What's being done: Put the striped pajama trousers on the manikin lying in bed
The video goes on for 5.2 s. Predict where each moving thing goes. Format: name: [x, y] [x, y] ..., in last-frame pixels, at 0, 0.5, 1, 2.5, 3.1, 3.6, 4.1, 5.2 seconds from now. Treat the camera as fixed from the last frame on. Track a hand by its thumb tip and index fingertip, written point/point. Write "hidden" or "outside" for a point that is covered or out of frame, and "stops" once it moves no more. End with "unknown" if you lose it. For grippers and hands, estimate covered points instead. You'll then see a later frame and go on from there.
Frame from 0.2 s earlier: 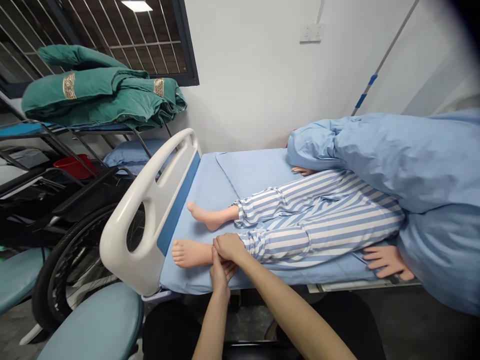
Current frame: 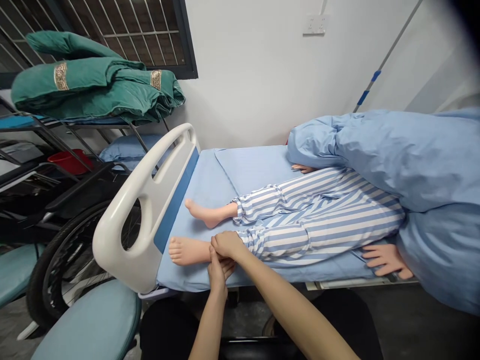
left hand: [214, 246]/[228, 252] [215, 247]/[228, 253] [215, 247]/[229, 253] [214, 248]/[228, 255] [214, 250]/[229, 255] [214, 250]/[229, 255] [214, 243]/[230, 249] [194, 203]/[193, 203]
right hand: [214, 242]/[217, 244] [214, 236]/[219, 240] [215, 237]/[219, 240] [215, 237]/[218, 241] [215, 238]/[218, 240] [214, 237]/[218, 242] [212, 237]/[216, 241] [216, 225]/[216, 207]

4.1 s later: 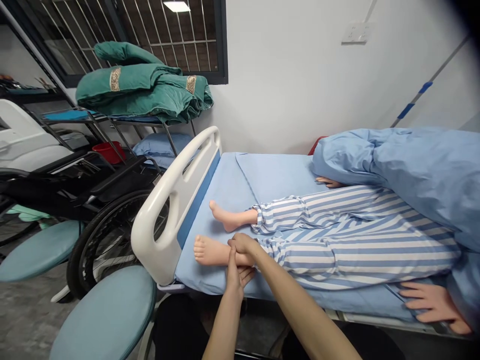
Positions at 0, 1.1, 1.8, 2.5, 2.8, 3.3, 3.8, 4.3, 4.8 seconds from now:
left hand: [234, 247]/[247, 256] [218, 205]/[216, 204] [218, 200]/[217, 202] unknown
right hand: [231, 241]/[234, 246] [235, 229]/[236, 211] [236, 230]/[236, 211] [238, 236]/[238, 217] [235, 231]/[238, 217] [235, 231]/[237, 217] [235, 236]/[237, 221] stops

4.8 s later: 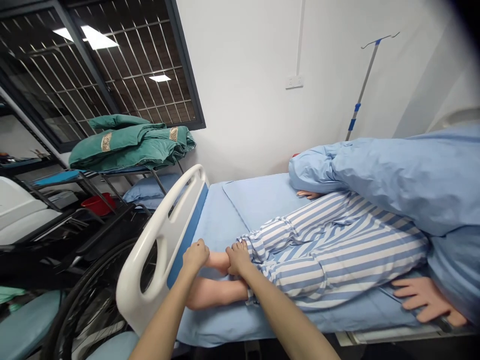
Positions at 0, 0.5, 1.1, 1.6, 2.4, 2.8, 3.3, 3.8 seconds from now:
left hand: [205, 248]/[202, 248] [202, 249]/[203, 250] [207, 258]/[203, 244] [194, 276]/[190, 269] [202, 273]/[203, 277] unknown
right hand: [229, 270]/[229, 253] [232, 270]/[229, 254] [231, 272]/[229, 254] [224, 272]/[225, 256] [218, 306]/[220, 282] [221, 307]/[221, 283] unknown

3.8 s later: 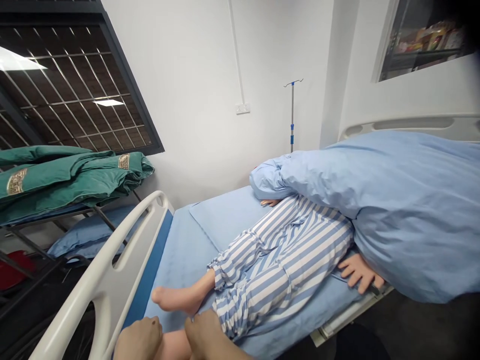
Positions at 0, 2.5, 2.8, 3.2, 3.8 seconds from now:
right hand: outside/[187, 328] outside/[190, 327] outside/[190, 324] [187, 359]/[190, 323] [187, 358]/[192, 321]

